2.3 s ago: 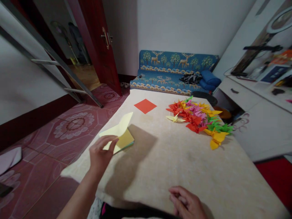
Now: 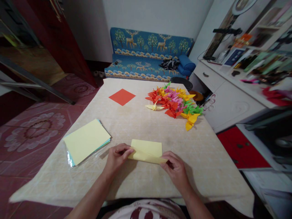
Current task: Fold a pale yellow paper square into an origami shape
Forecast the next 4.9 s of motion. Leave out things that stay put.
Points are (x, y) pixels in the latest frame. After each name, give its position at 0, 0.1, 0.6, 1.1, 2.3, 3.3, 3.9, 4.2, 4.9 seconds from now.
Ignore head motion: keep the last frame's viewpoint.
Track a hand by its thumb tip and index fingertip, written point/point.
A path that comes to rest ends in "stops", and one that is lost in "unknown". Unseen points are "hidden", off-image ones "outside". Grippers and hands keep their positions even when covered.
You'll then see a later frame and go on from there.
pale yellow paper square: (146, 151) (147, 152) (147, 152) (146, 152) (83, 116) (90, 127) stops
left hand: (133, 150)/(133, 152) (134, 152)/(133, 153) (135, 154)/(136, 156) (136, 155)/(136, 157) (76, 137)/(76, 135) (90, 142)/(91, 132) (140, 173)/(144, 165) (137, 154)/(137, 158) (135, 146)/(134, 150)
right hand: (162, 163)/(162, 164) (162, 165)/(161, 167) (164, 162)/(163, 165) (163, 162)/(161, 162) (165, 167)/(157, 163) (166, 171)/(156, 164) (166, 173)/(158, 170) (160, 154)/(159, 156) (159, 149)/(162, 142)

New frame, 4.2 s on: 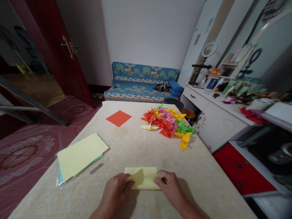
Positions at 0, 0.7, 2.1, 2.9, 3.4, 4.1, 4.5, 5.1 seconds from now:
pale yellow paper square: (143, 179) (143, 177) (141, 179) (141, 179) (141, 179) (142, 179) (141, 178) (143, 169)
left hand: (131, 182)/(132, 188) (130, 173)/(128, 177) (129, 175)/(127, 179) (125, 177)/(123, 182) (125, 175)/(123, 181) (125, 174)/(123, 170) (124, 174)/(123, 166) (132, 163)/(132, 167)
right hand: (156, 181)/(155, 184) (156, 174)/(158, 165) (157, 177)/(156, 180) (157, 176)/(158, 172) (157, 176)/(158, 173) (155, 176)/(153, 170) (155, 172)/(153, 170) (156, 162)/(158, 164)

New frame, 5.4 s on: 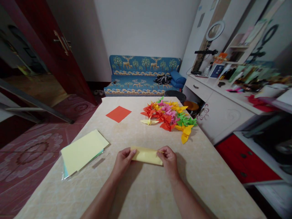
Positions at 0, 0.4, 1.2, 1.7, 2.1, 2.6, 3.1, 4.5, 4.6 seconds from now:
pale yellow paper square: (146, 156) (146, 153) (145, 151) (144, 149) (143, 149) stops
left hand: (137, 150)/(138, 154) (136, 151)/(137, 154) (135, 151)/(136, 154) (135, 150)/(136, 153) (133, 150)/(135, 153) (134, 150)/(136, 152) (135, 151)/(132, 145) (134, 152)/(135, 156) (135, 152)/(137, 155)
right hand: (158, 152)/(160, 154) (156, 152)/(157, 150) (161, 150)/(160, 152) (159, 149)/(158, 150) (158, 149)/(156, 150) (157, 149)/(156, 151) (156, 149)/(156, 151) (154, 150)/(154, 152) (153, 150)/(154, 150)

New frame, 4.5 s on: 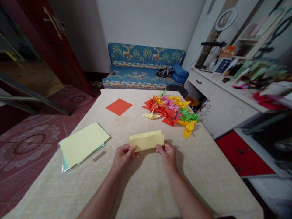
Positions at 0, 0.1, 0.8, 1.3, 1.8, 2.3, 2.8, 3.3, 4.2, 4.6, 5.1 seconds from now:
pale yellow paper square: (146, 141) (146, 141) (147, 145) (146, 147) (145, 147) (146, 148) (145, 147) (146, 147) (145, 149) stops
left hand: (137, 147)/(138, 150) (138, 147)/(139, 149) (137, 148)/(138, 148) (135, 146)/(135, 147) (132, 144)/(134, 145) (132, 145)/(132, 144) (132, 145)/(131, 144) (131, 145)/(131, 144) (131, 145)/(130, 145) (130, 145)/(125, 144) (131, 148)/(132, 146)

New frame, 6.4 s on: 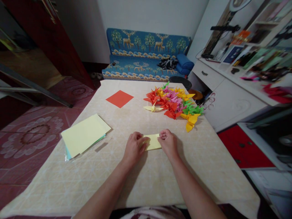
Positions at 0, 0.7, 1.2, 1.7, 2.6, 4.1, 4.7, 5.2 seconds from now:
pale yellow paper square: (150, 142) (154, 142) (145, 143) (144, 143) (143, 136) (153, 148) (152, 155) (153, 148)
left hand: (147, 144)/(149, 139) (145, 142)/(147, 141) (142, 144)/(146, 138) (127, 143)/(132, 141) (136, 135)/(139, 133) (145, 151)/(150, 149) (143, 156)/(150, 150) (142, 157)/(148, 151)
right hand: (161, 139)/(160, 135) (137, 134)/(143, 123) (146, 139)/(152, 125) (156, 140)/(155, 129) (142, 149)/(144, 148) (162, 136)/(163, 139) (140, 132)/(144, 122) (146, 123)/(145, 117)

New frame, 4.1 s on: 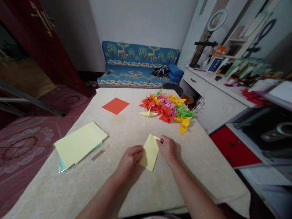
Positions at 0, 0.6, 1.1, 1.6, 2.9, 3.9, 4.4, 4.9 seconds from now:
pale yellow paper square: (150, 152) (150, 159) (151, 153) (151, 151) (150, 150) (147, 152) (150, 152) (150, 155)
left hand: (142, 156)/(147, 153) (140, 161)/(147, 155) (140, 162)/(146, 156) (141, 162)/(146, 159) (151, 164)/(156, 161) (160, 201)/(160, 166) (151, 176)/(153, 182) (141, 158)/(143, 164)
right hand: (158, 140)/(160, 143) (137, 137)/(141, 127) (143, 128)/(141, 122) (165, 130)/(157, 125) (157, 130)/(159, 122) (148, 142)/(144, 133) (150, 140)/(147, 130) (149, 148)/(146, 138)

